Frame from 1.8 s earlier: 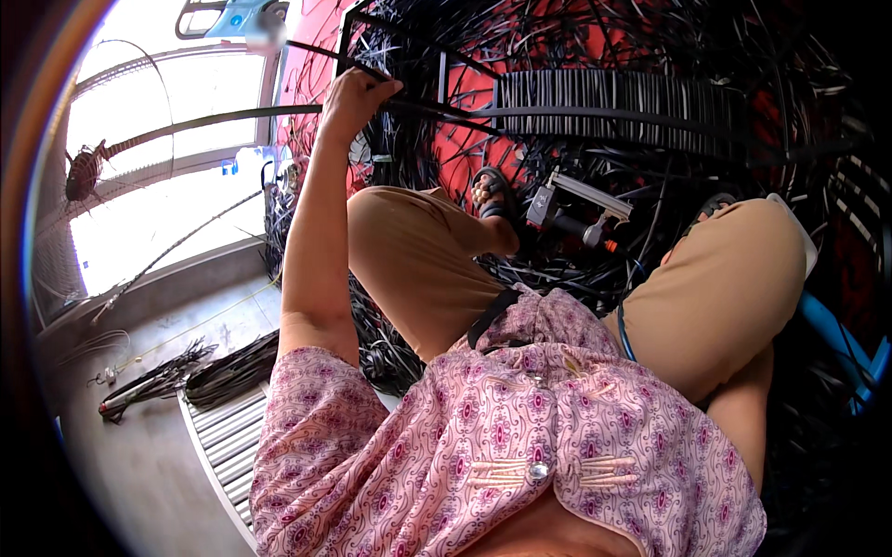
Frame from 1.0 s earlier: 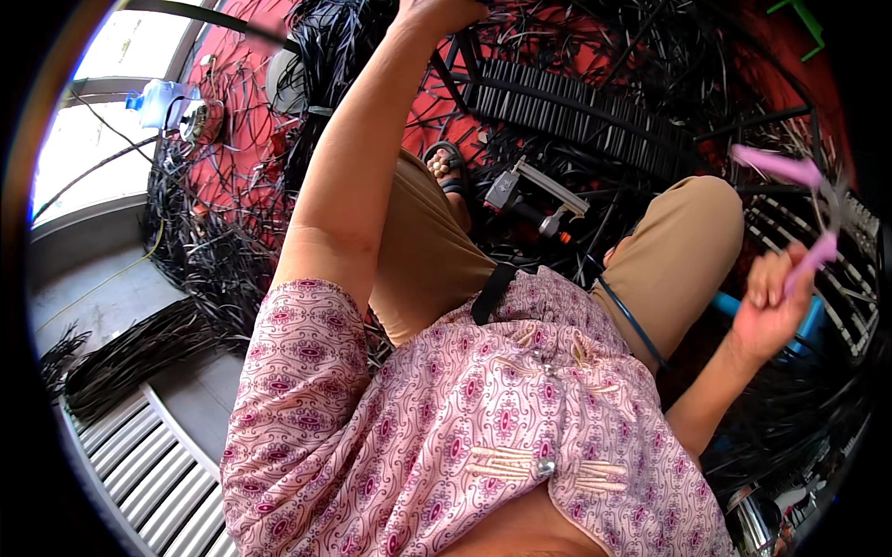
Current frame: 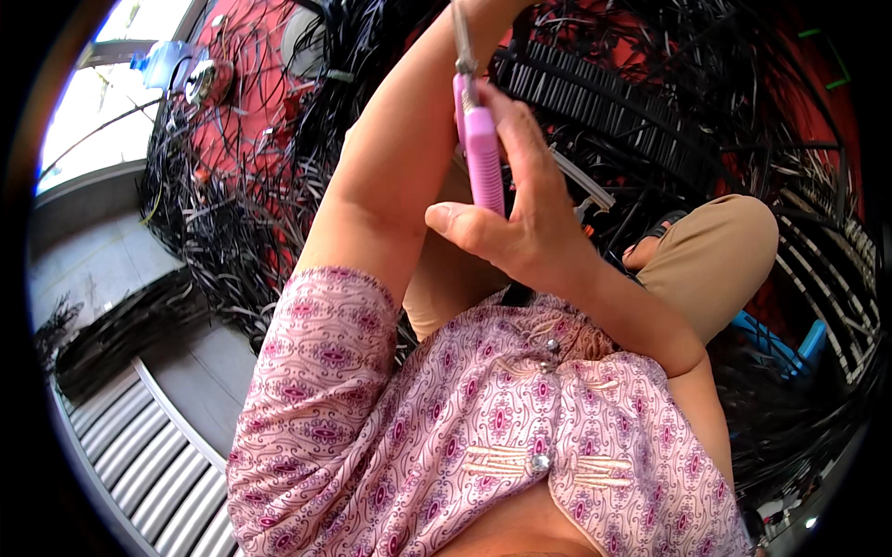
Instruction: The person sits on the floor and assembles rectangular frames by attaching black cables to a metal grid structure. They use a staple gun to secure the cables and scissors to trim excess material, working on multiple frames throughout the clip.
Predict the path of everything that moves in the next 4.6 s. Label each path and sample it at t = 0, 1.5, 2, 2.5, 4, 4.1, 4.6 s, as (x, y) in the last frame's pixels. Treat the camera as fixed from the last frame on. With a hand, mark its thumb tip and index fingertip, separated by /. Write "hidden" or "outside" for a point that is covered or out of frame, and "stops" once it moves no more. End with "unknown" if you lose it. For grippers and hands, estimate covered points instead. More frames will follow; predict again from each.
black metal frame with woven panel: (606, 109) (646, 103) (619, 86) (647, 114) (593, 55) stops
pink-handled shears: (474, 118) (534, 111) (660, 119) (786, 256) hidden hidden hidden
right hand: (433, 206)/(476, 86) (512, 121)/(524, 132) (643, 142)/(640, 109) (771, 260)/(770, 254) outside outside outside

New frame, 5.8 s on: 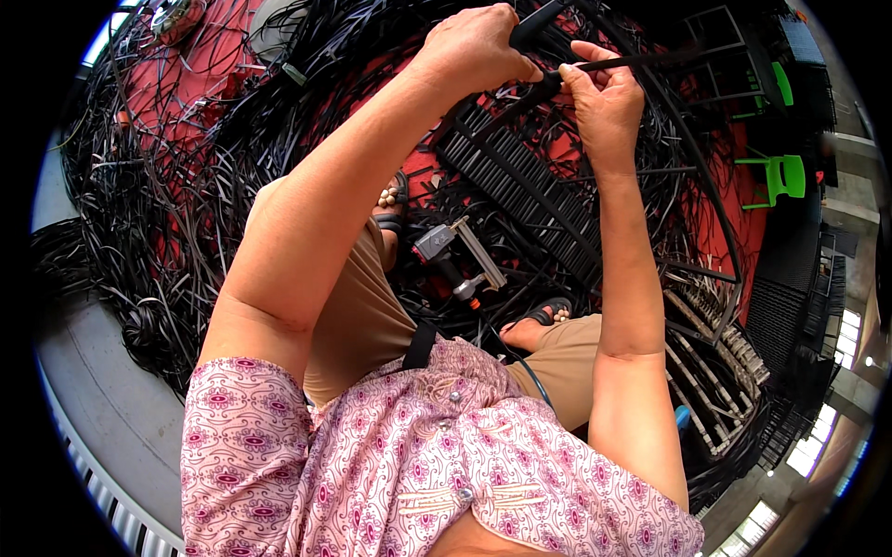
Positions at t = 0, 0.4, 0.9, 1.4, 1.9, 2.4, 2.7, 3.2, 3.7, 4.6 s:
black plastic rattan strip: (613, 63) (611, 67) (613, 65) (606, 63) (590, 49) (579, 57) (560, 74) (545, 77) (534, 96) (547, 77)
left hand: (537, 76)/(507, 22) (536, 73)/(506, 31) (528, 68)/(510, 35) (526, 71)/(507, 40) (529, 71)/(513, 38) (531, 69)/(513, 37) (530, 67)/(509, 37) (541, 92)/(529, 102) (523, 106)/(524, 100) (536, 83)/(516, 91)
right hand: (565, 67)/(574, 48) (569, 70)/(573, 47) (566, 65)/(572, 48) (557, 72)/(559, 48) (569, 55)/(558, 64) (589, 44)/(572, 48) (564, 59)/(558, 68) (559, 59)/(559, 75) (544, 90)/(548, 73) (562, 73)/(575, 58)

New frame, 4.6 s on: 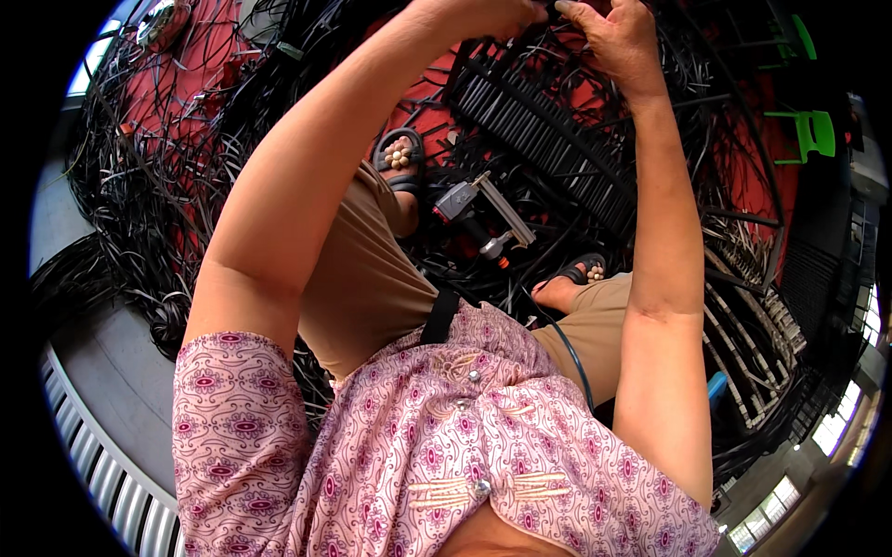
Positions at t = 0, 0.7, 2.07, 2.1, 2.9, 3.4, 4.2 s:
black metal frame with woven panel: (555, 134) (548, 130) (590, 155) (598, 159) (597, 175) (604, 156) (604, 129)
black plastic rattan strip: (551, 8) outside hidden hidden hidden hidden hidden
left hand: (539, 16)/(518, 26) outside (607, 10)/outside (611, 11)/outside outside outside outside
right hand: (567, 2)/outside (563, 2)/outside (656, 105)/(676, 80) (689, 127)/(709, 101) (590, 300)/(590, 306) (630, 195)/(621, 193) (473, 234)/(480, 218)

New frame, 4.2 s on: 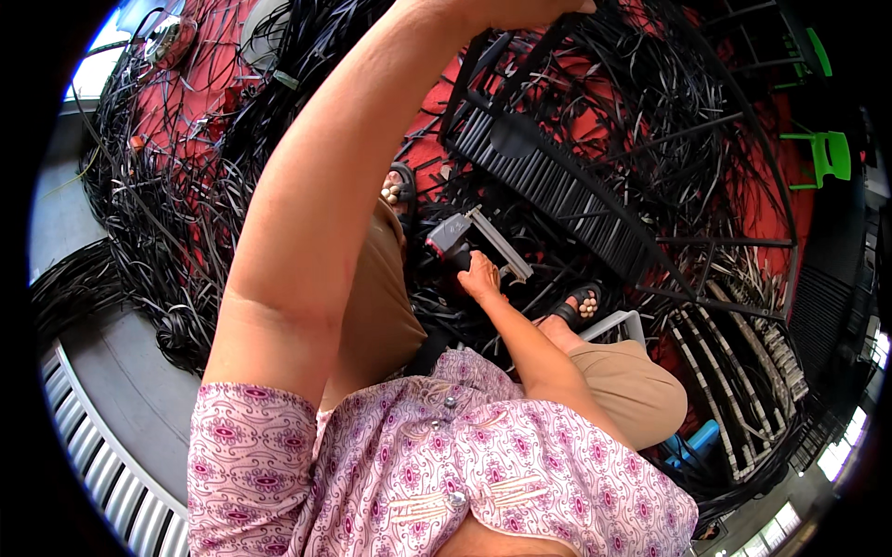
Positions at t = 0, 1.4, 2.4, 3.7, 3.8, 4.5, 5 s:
black metal frame with woven panel: (578, 188) (617, 228) (609, 236) (618, 236) (618, 232) (567, 217) (562, 205)
grey pneumatic staple gun: (471, 246) (567, 136) (555, 137) (563, 244) (568, 249) (558, 276) (553, 268)
black plastic rattan strip: hidden (585, 4) (585, 6) (545, 57) (534, 62) (545, 41) (554, 18)
left hand: (590, 7)/outside (584, 19)/(584, 3) (586, 21)/(583, 4) (540, 83)/(550, 44) (536, 81)/(546, 49) (524, 88)/(556, 33) (513, 51)/(498, 18)
right hand: (466, 271)/(473, 254) (498, 180)/(537, 159) (491, 171)/(523, 156) (506, 270)/(516, 273) (516, 277)/(524, 282) (516, 291)/(529, 288) (515, 287)/(531, 280)

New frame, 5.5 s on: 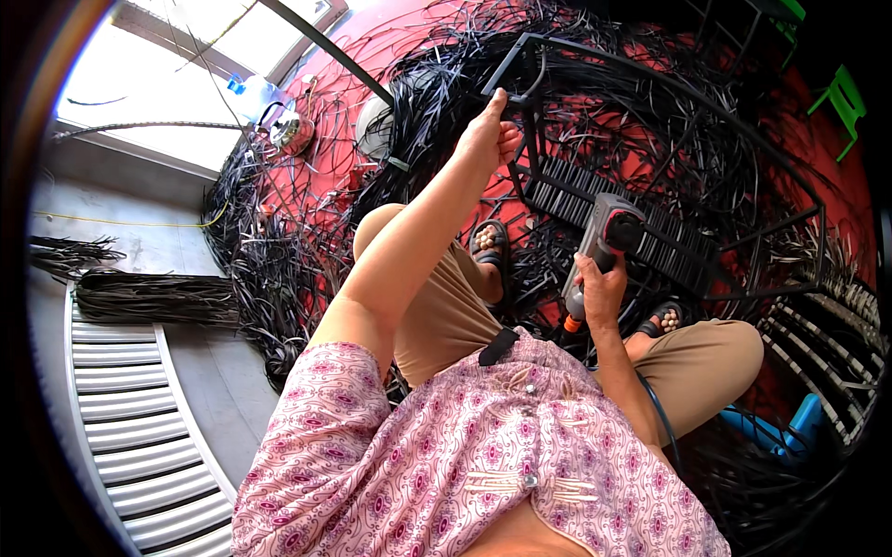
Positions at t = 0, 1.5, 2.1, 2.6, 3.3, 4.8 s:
black metal frame with woven panel: (648, 216) (621, 214) (597, 209) (585, 215) (576, 210) (571, 198)
grey pneumatic staple gun: (604, 248) (573, 266) (546, 263) (543, 257) (528, 247) (515, 241)
black plastic rattan strip: (538, 81) (512, 216) (495, 240) (488, 249) (475, 259) hidden
left hand: (501, 90)/(512, 125) (483, 228)/(482, 243) (471, 258)/(464, 262) stops
right hand: (581, 254)/(594, 245) (558, 302)/(567, 291) (554, 293)/(543, 262) (559, 279)/(553, 268) (547, 258)/(545, 262) (523, 224)/(530, 236)

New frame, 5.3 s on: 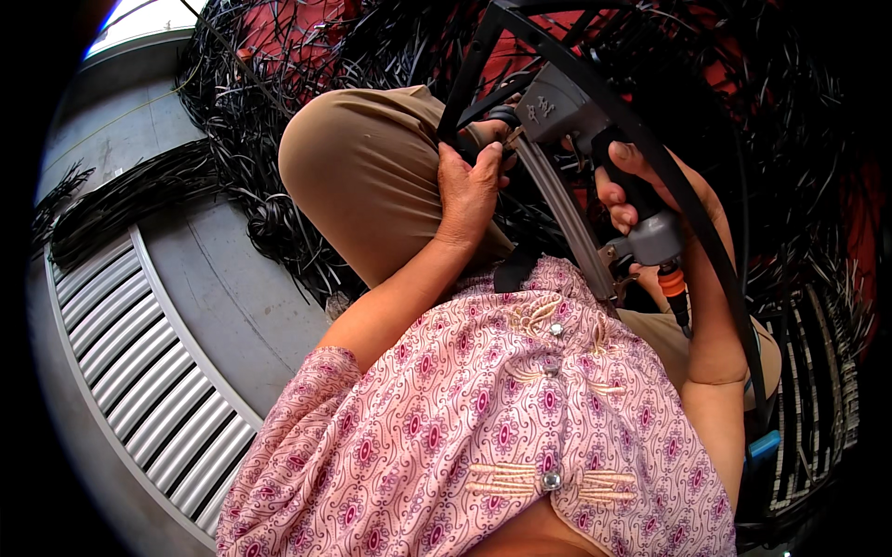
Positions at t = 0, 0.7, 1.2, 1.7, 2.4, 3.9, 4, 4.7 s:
black metal frame with woven panel: (669, 111) (669, 117) (692, 122) (707, 125) (717, 125) (728, 154) (724, 154) (729, 170)
grey pneumatic staple gun: (588, 160) (589, 163) (628, 166) (594, 193) (758, 488) (651, 525) (651, 525) hidden
black plastic rattan strip: hidden hidden (539, 119) (567, 90) hidden hidden hidden hidden
left hand: (498, 140)/(483, 135) (495, 141)/(481, 135) (492, 135)/(482, 132) (524, 102)/(495, 103) outside outside outside (527, 78)/(539, 87)
right hand: (608, 137)/(587, 150) (607, 142)/(589, 159) (661, 155)/(635, 159) (585, 222)/(594, 198) (684, 553)/(754, 498) (684, 286)/(684, 288) (672, 283)/(674, 286) (678, 305)/(672, 308)

